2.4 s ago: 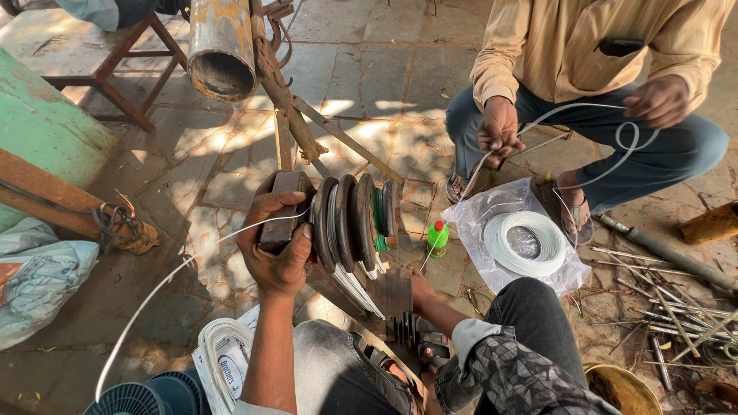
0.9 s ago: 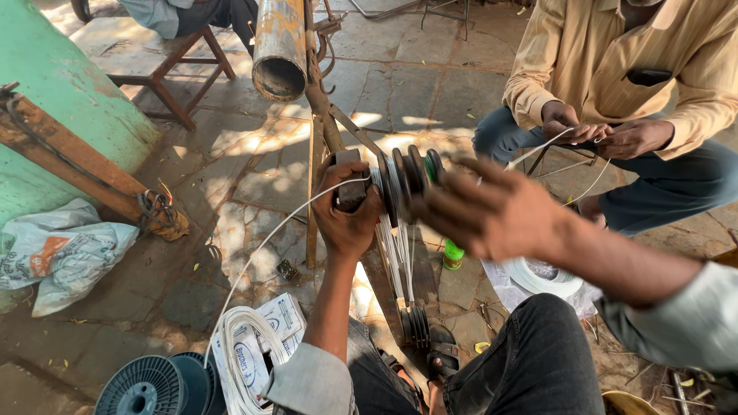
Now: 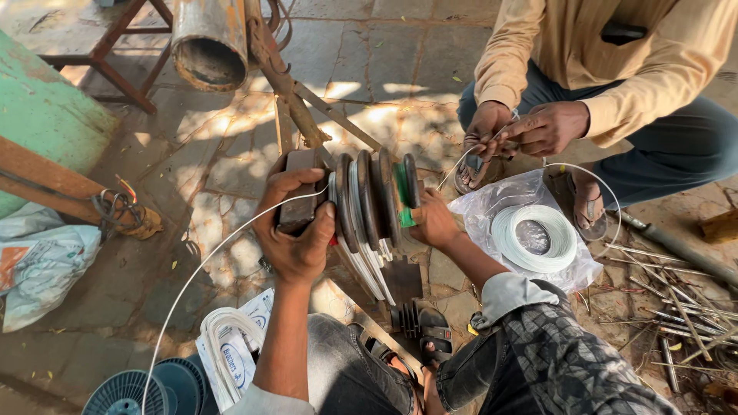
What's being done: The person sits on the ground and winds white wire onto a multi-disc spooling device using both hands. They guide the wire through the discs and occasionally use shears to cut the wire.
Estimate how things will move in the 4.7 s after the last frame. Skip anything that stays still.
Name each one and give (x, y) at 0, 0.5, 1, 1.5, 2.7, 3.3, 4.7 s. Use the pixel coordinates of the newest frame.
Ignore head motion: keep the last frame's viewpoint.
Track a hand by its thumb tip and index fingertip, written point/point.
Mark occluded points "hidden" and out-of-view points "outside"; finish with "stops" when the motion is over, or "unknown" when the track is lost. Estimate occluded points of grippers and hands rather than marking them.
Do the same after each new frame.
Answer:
white wire: (444, 182) (453, 188) (457, 187) (424, 251) (462, 276) (442, 85) (482, 120)
left hand: (328, 212)/(315, 178) (322, 226)/(307, 189) (313, 258)/(296, 216) (294, 250)/(279, 214) (276, 227)/(267, 199) (293, 260)/(282, 224) (290, 214)/(274, 188)
right hand: (412, 228)/(404, 214) (416, 221)/(409, 214) (415, 230)/(409, 226) (400, 302)/(380, 279) (422, 358)/(424, 355) (375, 186)/(372, 180) (367, 208)/(351, 204)

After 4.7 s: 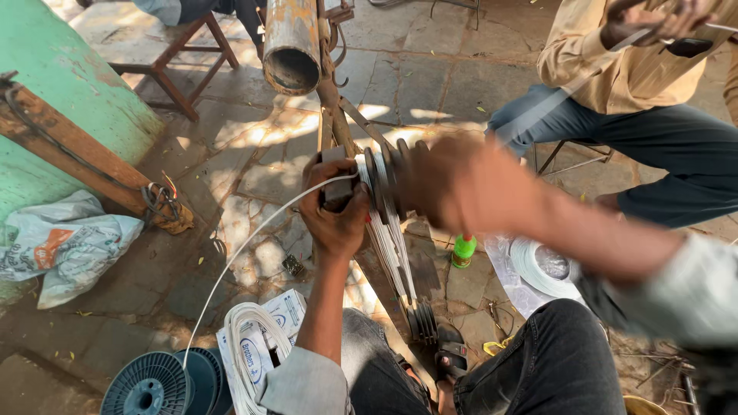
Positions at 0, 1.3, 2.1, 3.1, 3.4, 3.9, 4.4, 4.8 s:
white wire: (525, 121) (481, 282) (473, 299) (520, 221) (498, 117) (522, 176) (476, 290) (507, 74)
left hand: (361, 187)/(349, 166) (351, 211)/(339, 188) (358, 216)/(343, 191) (359, 187)/(347, 165) (380, 238)/(371, 206) (358, 188)/(347, 170) (354, 226)/(344, 200) (366, 217)/(357, 193)
right hand: (418, 192)/(406, 187) (442, 360)/(449, 357) (437, 381)/(438, 370) (455, 344)/(445, 322) (412, 180)/(407, 173) (439, 281)/(418, 268) (439, 368)/(444, 359) (410, 114)/(403, 105)

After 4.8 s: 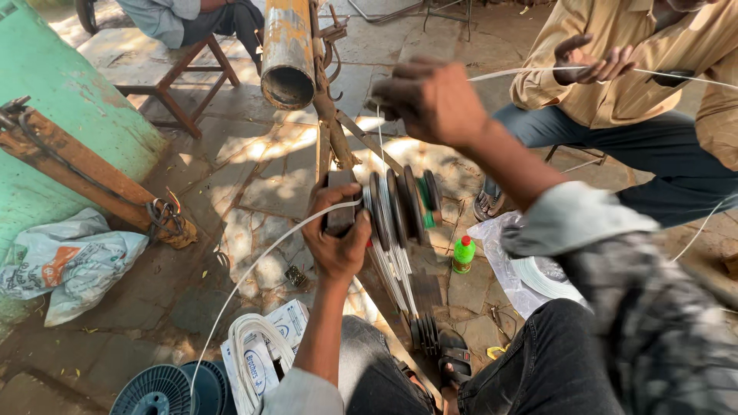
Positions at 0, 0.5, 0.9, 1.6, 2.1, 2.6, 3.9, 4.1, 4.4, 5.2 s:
white wire: (490, 76) (482, 289) (463, 115) (504, 97) (496, 309) (454, 193) (474, 288) (486, 308) (482, 99) (489, 302)
left hand: (363, 212)/(354, 190) (343, 198)/(328, 178) (378, 240)/(369, 212) (368, 220)/(356, 196) (345, 203)/(331, 183) (371, 255)/(358, 225) (345, 215)/(335, 197) (343, 192)/(330, 175) (361, 206)/(347, 186) (331, 194)/(318, 177)
right hand: (402, 117)/(395, 109) (458, 375)/(456, 367) (400, 153)/(397, 146) (403, 121)/(392, 108) (463, 411)/(462, 402) (413, 243)/(407, 238) (434, 332)/(430, 325) (454, 383)/(449, 373) (408, 184)/(403, 163) (449, 404)/(449, 389)

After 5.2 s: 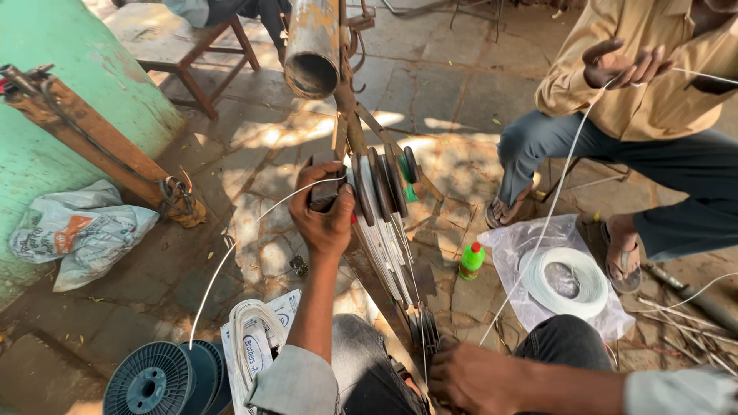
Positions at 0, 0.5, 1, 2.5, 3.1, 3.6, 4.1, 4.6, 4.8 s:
white wire: (498, 314) (489, 209) (528, 182) (493, 319) (468, 200) (487, 308) (456, 296) (429, 247) (494, 137)
left hand: (349, 187)/(337, 169) (366, 228)/(359, 200) (366, 195)/(352, 174) (344, 192)/(333, 174) (358, 236)/(348, 209) (345, 200)/(335, 176) (350, 217)/(343, 193) (379, 204)/(369, 183) (383, 237)/(375, 210)
right hand: (447, 412)/(448, 397) (431, 278)/(426, 267) (450, 265)/(420, 260) (452, 396)/(450, 382) (423, 248)/(418, 242) (441, 350)/(436, 346) (424, 335)/(422, 327) (462, 179)/(441, 159) (431, 187)/(424, 183)

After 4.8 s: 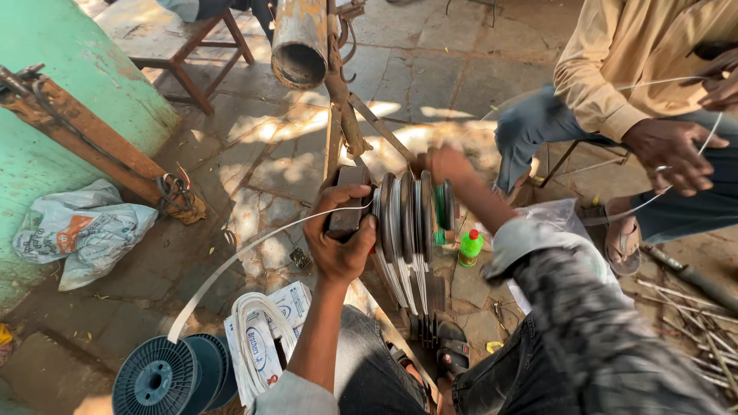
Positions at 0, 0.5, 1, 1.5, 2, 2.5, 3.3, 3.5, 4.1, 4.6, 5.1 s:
white wire: (484, 118) (511, 306) (517, 52) (482, 261) (465, 287) (521, 57) (472, 276) (497, 267) (475, 175) (489, 273) (503, 208)
left hand: (369, 218)/(361, 192) (341, 165)/(329, 148) (364, 208)/(354, 185) (336, 194)/(328, 170) (340, 189)/(332, 167) (360, 195)/(351, 174) (356, 178)/(342, 159) (369, 181)/(352, 159) (375, 224)/(367, 194) (367, 180)/(355, 159) (377, 185)/(360, 165)
right hand: (424, 171)/(417, 167) (464, 364)/(460, 353) (418, 107)/(412, 101) (441, 305)/(439, 303) (432, 333)/(433, 331) (413, 107)/(399, 96) (448, 352)/(441, 340) (478, 365)/(480, 351) (435, 225)/(431, 223) (456, 334)/(452, 326) (434, 291)/(434, 276)

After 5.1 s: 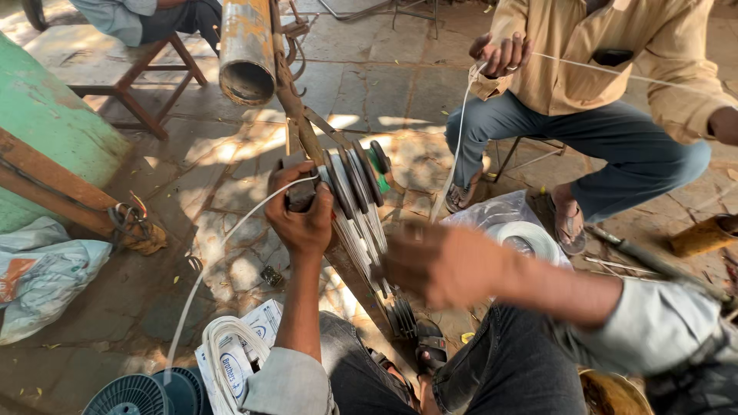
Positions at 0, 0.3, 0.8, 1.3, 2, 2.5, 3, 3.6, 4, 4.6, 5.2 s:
white wire: (442, 196) (443, 119) (436, 198) (430, 266) (465, 269) (437, 142) (434, 251) (430, 264) (451, 274) (433, 124) (459, 270)
left hand: (326, 185)/(309, 169) (322, 215)/(313, 192) (323, 197)/(314, 175) (307, 207)/(298, 185) (326, 193)/(314, 174) (333, 207)/(322, 186) (321, 201)/(311, 181) (303, 192)/(292, 174) (303, 185)/(290, 168) (314, 216)/(303, 193) (306, 186)/(293, 170)
right hand: (389, 279)/(388, 265) (379, 167)/(369, 166) (401, 247)/(396, 246) (407, 319)/(407, 314) (453, 372)/(430, 346) (384, 182)/(377, 169) (413, 304)/(406, 300) (404, 310)/(407, 310) (443, 358)/(433, 343) (379, 190)/(379, 180) (439, 338)/(432, 328)

